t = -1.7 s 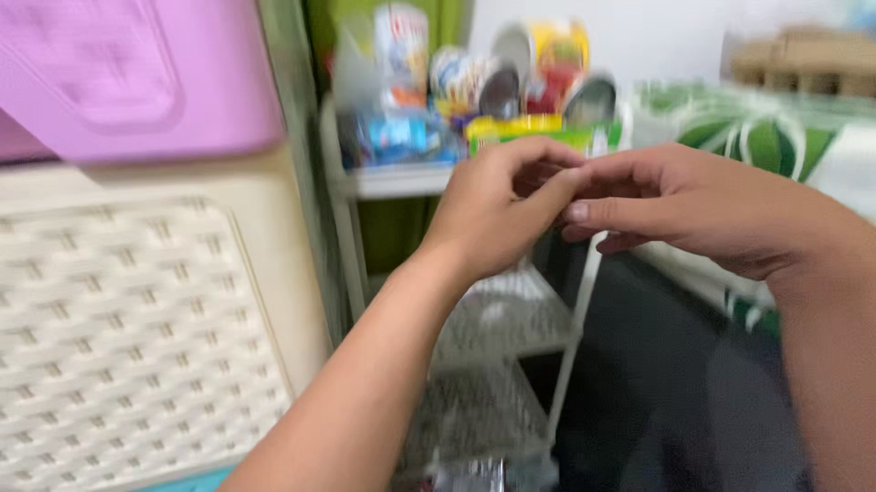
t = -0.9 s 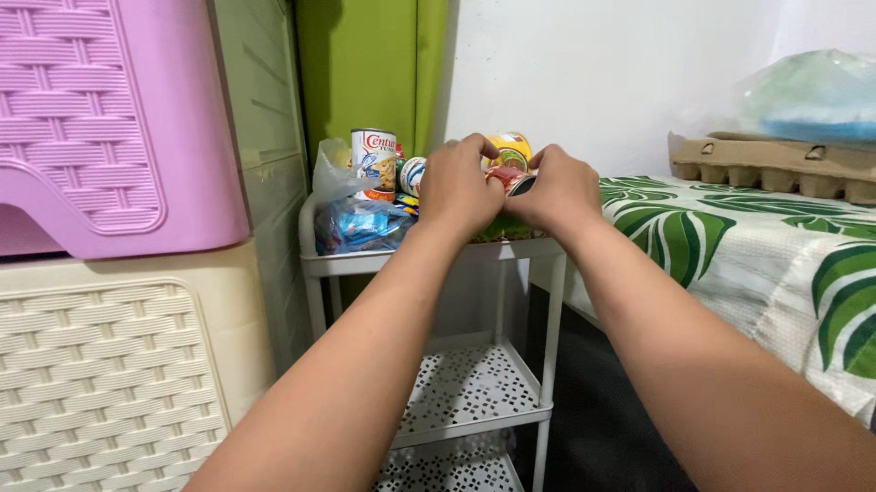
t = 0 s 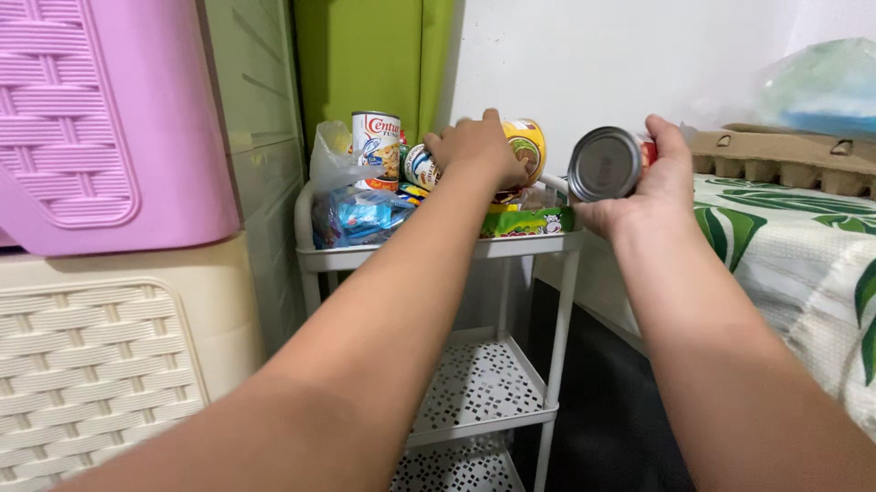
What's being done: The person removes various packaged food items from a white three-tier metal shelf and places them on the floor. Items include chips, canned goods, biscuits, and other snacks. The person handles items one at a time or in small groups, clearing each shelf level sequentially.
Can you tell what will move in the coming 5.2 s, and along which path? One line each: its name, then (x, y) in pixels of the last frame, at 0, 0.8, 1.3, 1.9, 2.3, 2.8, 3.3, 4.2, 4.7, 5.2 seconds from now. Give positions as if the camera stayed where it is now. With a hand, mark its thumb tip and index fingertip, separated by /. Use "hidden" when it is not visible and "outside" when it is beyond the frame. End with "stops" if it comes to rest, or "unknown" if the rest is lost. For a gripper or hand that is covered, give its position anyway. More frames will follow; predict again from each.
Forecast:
red can of beans: (610, 164) (652, 170) (637, 197) (677, 227) (713, 322) outside hidden outside outside outside
yellow instant noodle cup: (521, 150) (565, 138) (543, 160) (577, 177) (606, 232) outside outside outside outside outside
white Century tuna can: (376, 149) (376, 149) (404, 130) (439, 105) (518, 146) outside outside outside outside outside
small printed tin can: (423, 167) (423, 167) (459, 178) (459, 186) (458, 195) outside outside hidden hidden outside
left hand: (523, 181)/(487, 128) (528, 144)/(521, 90) (443, 201)/(462, 157) (462, 99)/(409, 78) (487, 89)/(485, 101) (567, 412)/(570, 394) outside outside outside outside
right hand: (656, 112)/(621, 124) (713, 130)/(666, 117) (699, 161)/(657, 143) (743, 192)/(699, 169) (792, 307)/(703, 240) outside unknown

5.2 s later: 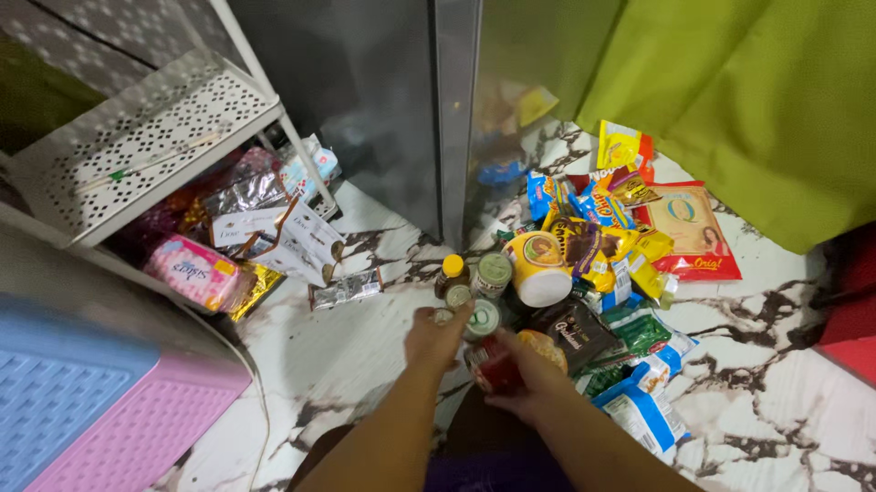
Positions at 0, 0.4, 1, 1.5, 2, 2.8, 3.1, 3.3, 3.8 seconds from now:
red can of beans: (494, 366) (502, 324) hidden hidden hidden hidden hidden hidden hidden
small printed tin can: (479, 320) (461, 289) (470, 296) (472, 297) (461, 254) hidden hidden hidden hidden
left hand: (471, 308)/(435, 312) (459, 286)/(445, 281) (470, 293)/(451, 290) (479, 297)/(448, 298) (483, 264)/(437, 257) unknown
right hand: (503, 334)/(500, 342) (502, 308)/(514, 307) (507, 329)/(558, 304) (524, 306)/(523, 293) (518, 274)/(518, 275) unknown

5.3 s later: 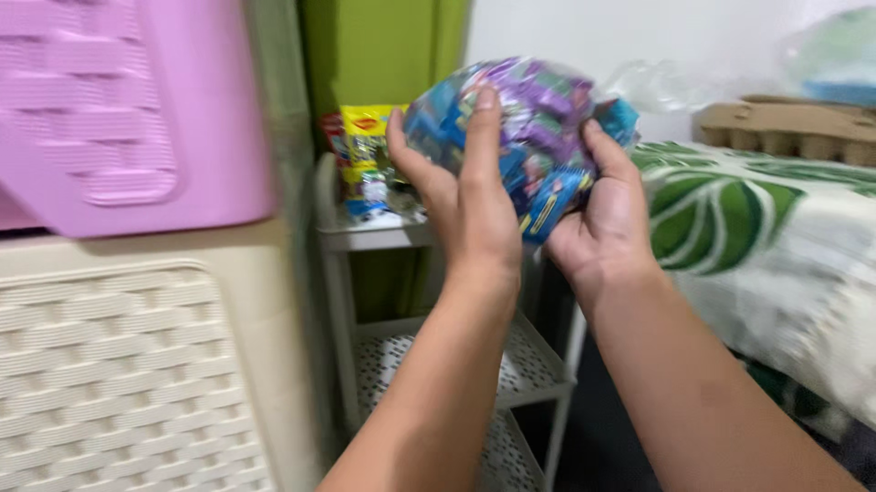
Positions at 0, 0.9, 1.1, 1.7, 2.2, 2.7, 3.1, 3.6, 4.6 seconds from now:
clear bag of blue and purple snacks: (513, 144) outside outside hidden hidden hidden hidden hidden hidden
green can: (420, 155) (420, 155) (420, 155) (420, 155) (420, 155) (418, 146) (417, 141) (583, 60) (482, 131)
left hand: (480, 105)/(394, 113) outside outside outside (580, 139)/(606, 168) (434, 124)/(401, 98) (408, 126)/(347, 134) (495, 76)/(463, 58) (438, 139)/(422, 163)
right hand: (587, 118)/(558, 105) outside outside outside (595, 164)/(575, 159) (473, 103)/(474, 111) (459, 136)/(465, 136) (584, 18)/(572, 43) (468, 136)/(511, 128)

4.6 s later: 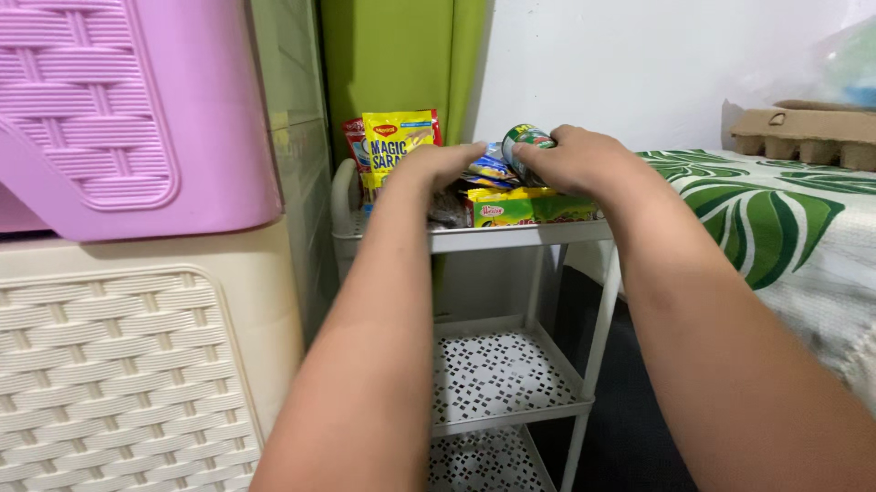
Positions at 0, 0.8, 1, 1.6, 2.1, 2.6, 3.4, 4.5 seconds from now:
green can: (527, 148) (573, 160) (573, 160) (564, 154) (557, 155) (578, 151) (638, 139) outside
green mango box with Nestea sachets: (527, 206) (521, 211) (531, 209) (534, 203) (538, 197) (536, 189) (614, 239) hidden
small clear bag of spices: (448, 209) (448, 209) (448, 209) (460, 206) (463, 206) (463, 203) (488, 237) outside
left hand: (480, 151)/(461, 174) (497, 136)/(490, 161) (493, 140)/(488, 157) (509, 171)/(506, 173) (504, 156)/(501, 158) (496, 143)/(483, 134) (516, 135)/(491, 97) outside
right hand: (512, 151)/(556, 143) (537, 212)/(547, 204) (549, 203)/(557, 195) (540, 207)/(555, 198) (540, 222)/(555, 192) (542, 215)/(552, 183) (611, 258)/(632, 202) outside

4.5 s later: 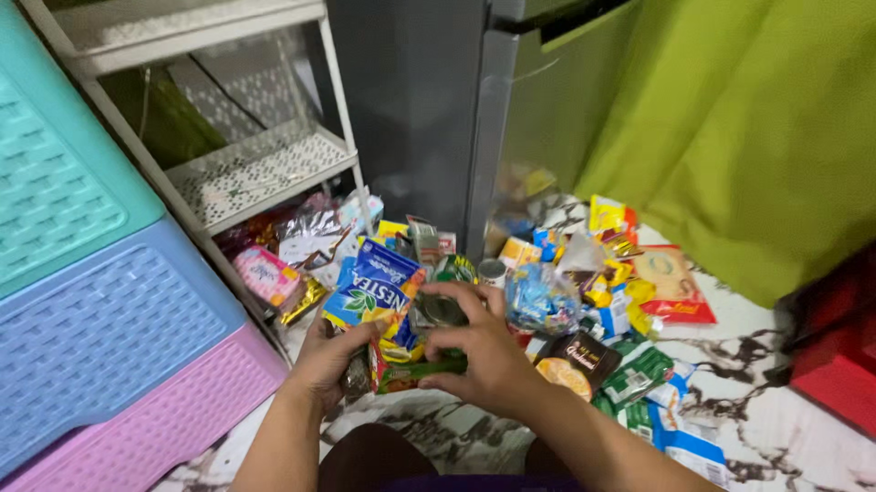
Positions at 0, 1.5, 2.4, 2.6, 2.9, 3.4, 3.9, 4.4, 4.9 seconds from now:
green can: (449, 284) (452, 310) hidden hidden hidden hidden hidden hidden hidden
green mango box with Nestea sachets: (411, 358) (429, 342) (454, 346) stops
small clear bag of spices: (356, 373) hidden (383, 372) stops
left hand: (377, 326)/(360, 294) (428, 344)/(398, 319) (446, 271)/(403, 275) (429, 202)/(405, 218) outside outside outside outside outside
right hand: (423, 390)/(438, 363) (430, 365)/(439, 357) (437, 291)/(445, 287) (419, 220)/(421, 217) outside outside outside outside outside

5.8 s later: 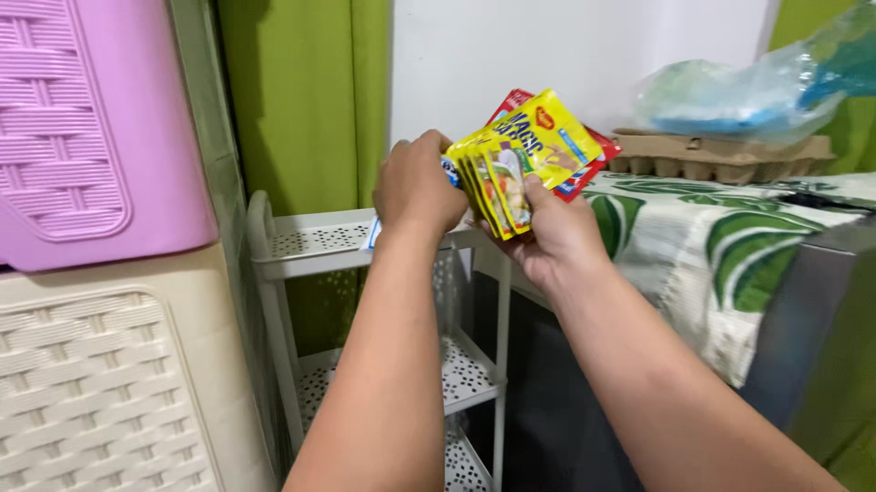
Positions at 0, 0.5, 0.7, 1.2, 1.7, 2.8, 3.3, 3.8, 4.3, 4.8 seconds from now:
yellow Magic Sarap packets: (523, 157) (589, 409) outside outside outside outside outside outside outside hidden
red Crispy Fry packet: (575, 153) (714, 481) outside outside outside outside stops
white and blue packet: (446, 172) (475, 419) outside outside outside outside outside outside outside hidden
left hand: (456, 185)/(447, 151) (517, 466)/(516, 409) outside outside outside outside outside outside outside outside
right hand: (534, 169)/(519, 160) outside/(629, 466) outside outside outside outside outside outside outside outside

